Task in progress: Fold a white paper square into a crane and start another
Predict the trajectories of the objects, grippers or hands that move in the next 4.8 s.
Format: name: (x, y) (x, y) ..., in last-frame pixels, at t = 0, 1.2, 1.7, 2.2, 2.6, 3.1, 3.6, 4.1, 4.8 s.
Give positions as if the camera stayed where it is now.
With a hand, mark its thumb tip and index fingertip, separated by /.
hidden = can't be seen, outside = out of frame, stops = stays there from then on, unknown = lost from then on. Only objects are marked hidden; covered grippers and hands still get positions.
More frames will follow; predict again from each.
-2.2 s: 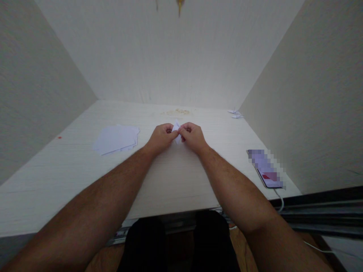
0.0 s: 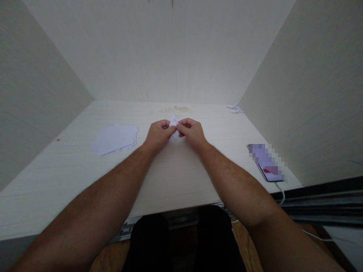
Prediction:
left hand: (176, 129)/(174, 131) (181, 130)/(177, 134) (176, 127)/(172, 130) (175, 127)/(170, 129) (177, 128)/(170, 131) (177, 128)/(173, 131) (174, 128)/(176, 118) (175, 129)/(172, 127) (174, 130)/(173, 135)
right hand: (175, 126)/(177, 126) (180, 124)/(181, 126) (177, 128)/(179, 130) (178, 129)/(179, 131) (176, 128)/(179, 131) (178, 127)/(180, 131) (175, 130)/(176, 135) (177, 127)/(178, 128) (177, 129)/(176, 131)

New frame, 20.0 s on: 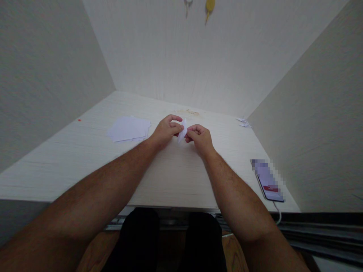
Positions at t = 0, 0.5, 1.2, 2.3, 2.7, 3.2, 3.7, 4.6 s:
left hand: (185, 129)/(181, 121) (183, 125)/(183, 127) (183, 134)/(181, 138) (187, 132)/(185, 131) stops

